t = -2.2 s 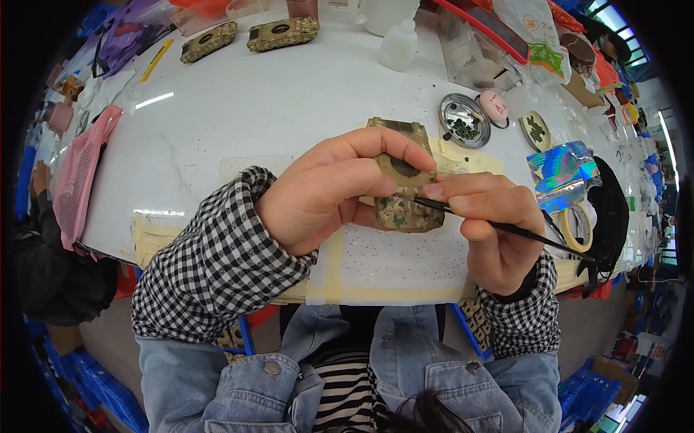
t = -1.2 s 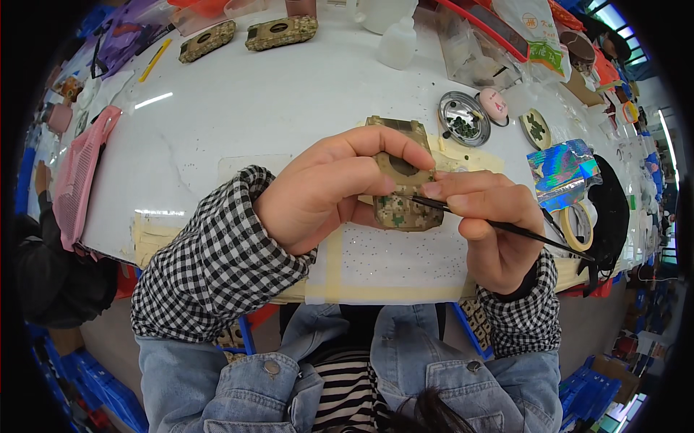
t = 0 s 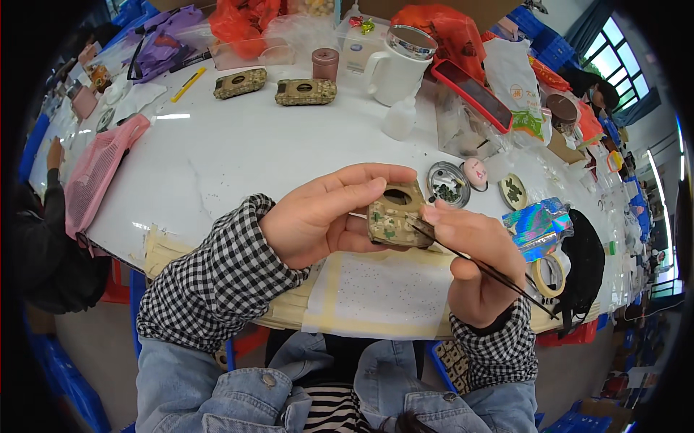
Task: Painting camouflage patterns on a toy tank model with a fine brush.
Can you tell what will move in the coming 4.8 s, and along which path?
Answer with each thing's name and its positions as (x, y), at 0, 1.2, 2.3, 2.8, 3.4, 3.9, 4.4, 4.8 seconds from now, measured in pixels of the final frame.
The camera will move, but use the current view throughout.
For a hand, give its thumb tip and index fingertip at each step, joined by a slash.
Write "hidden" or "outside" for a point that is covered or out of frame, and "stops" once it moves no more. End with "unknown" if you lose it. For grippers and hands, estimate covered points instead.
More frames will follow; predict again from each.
black tweezers: (484, 267) (478, 261) (467, 293) (468, 290) (467, 287) (469, 286) (499, 249) (489, 253)
left hand: (381, 179)/(408, 179) (385, 187)/(409, 188) (385, 210)/(411, 194) (383, 212)/(408, 196) (382, 213)/(407, 197) (384, 212)/(408, 199) (381, 197)/(406, 190) (378, 189)/(405, 187)
right hand: (432, 273)/(438, 229) (426, 263)/(430, 231) (413, 305)/(412, 262) (412, 299)/(414, 259) (414, 295)/(415, 258) (415, 294)/(417, 257) (495, 263)/(468, 228) (469, 261)/(449, 227)

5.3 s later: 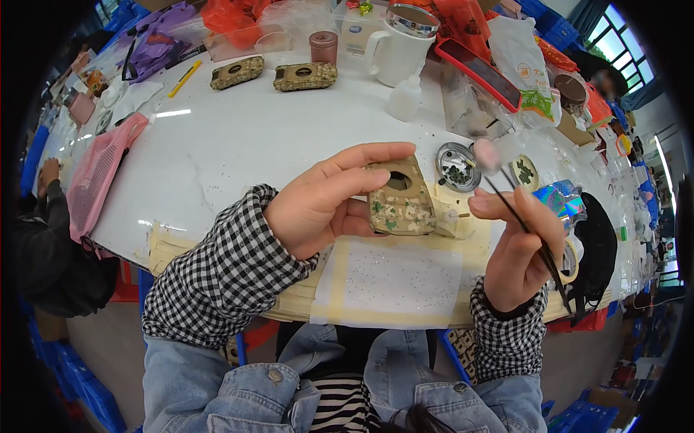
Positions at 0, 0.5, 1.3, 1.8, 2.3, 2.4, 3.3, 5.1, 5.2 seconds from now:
camouflage toy tank hull: (399, 196) (392, 196) (405, 217) (405, 217) (406, 217) (403, 215) (393, 209) hidden (388, 211)
black tweezers: (530, 233) (497, 237) (495, 244) (489, 240) (502, 236) (522, 239) (504, 295) (497, 286) (496, 286)
small thin applicator stick: (460, 215) (464, 213) (456, 228) (453, 222) (468, 219) (488, 216) (453, 218) stops
left hand: (384, 170)/(407, 155) (384, 180)/(385, 142) (396, 196)/(403, 171) (397, 194)/(405, 169) (397, 196)/(405, 170) (395, 197)/(402, 167) (379, 186)/(398, 171) unknown
right hand: (511, 235)/(503, 198) (476, 216)/(485, 203) (462, 230)/(464, 216) (457, 223)/(457, 215) (473, 219)/(470, 212) (493, 218)/(493, 210) (485, 298)/(482, 283) (479, 284)/(475, 282) (479, 283)/(475, 282)

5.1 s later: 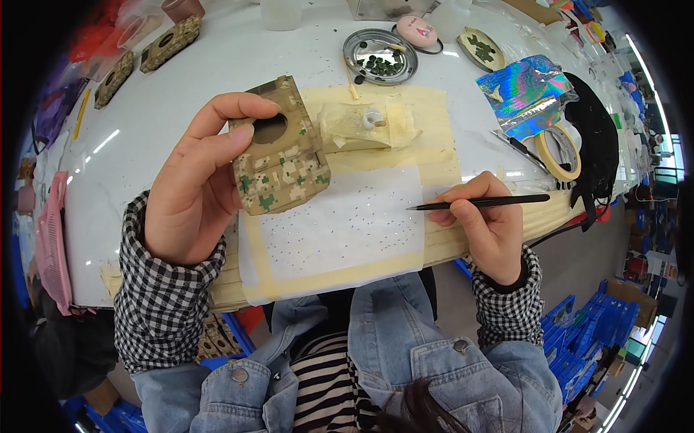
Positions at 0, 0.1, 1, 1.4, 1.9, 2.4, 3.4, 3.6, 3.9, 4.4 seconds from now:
black tweezers: (479, 202) (478, 203) (479, 202) (480, 198) (482, 192) (480, 193) (485, 190) (493, 183) (498, 141) (433, 129)
right hand: (453, 204)/(448, 200) (453, 203)/(448, 200) (453, 201)/(450, 200) (457, 195)/(453, 198) (461, 187)/(455, 193) (456, 191)/(451, 194) (467, 184)/(459, 186) (480, 175)/(469, 175) (464, 139)/(448, 133) (374, 144)/(366, 140)

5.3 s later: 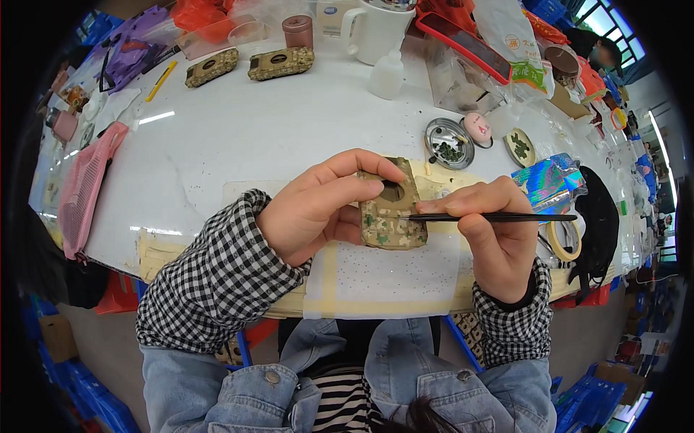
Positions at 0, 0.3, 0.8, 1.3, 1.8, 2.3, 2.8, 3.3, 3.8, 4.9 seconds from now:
black tweezers: (489, 216) (488, 217) (488, 217) (488, 216) (487, 217) (487, 217) (486, 217) (487, 218) (484, 247) (478, 252)
right hand: (453, 220)/(448, 211) (454, 220)/(449, 211) (454, 221)/(448, 210) (457, 217)/(451, 210) (454, 218)/(449, 211) (455, 218)/(450, 211) (452, 218)/(447, 211) (457, 218)/(451, 208) (433, 256)/(443, 229) (427, 265)/(440, 232)

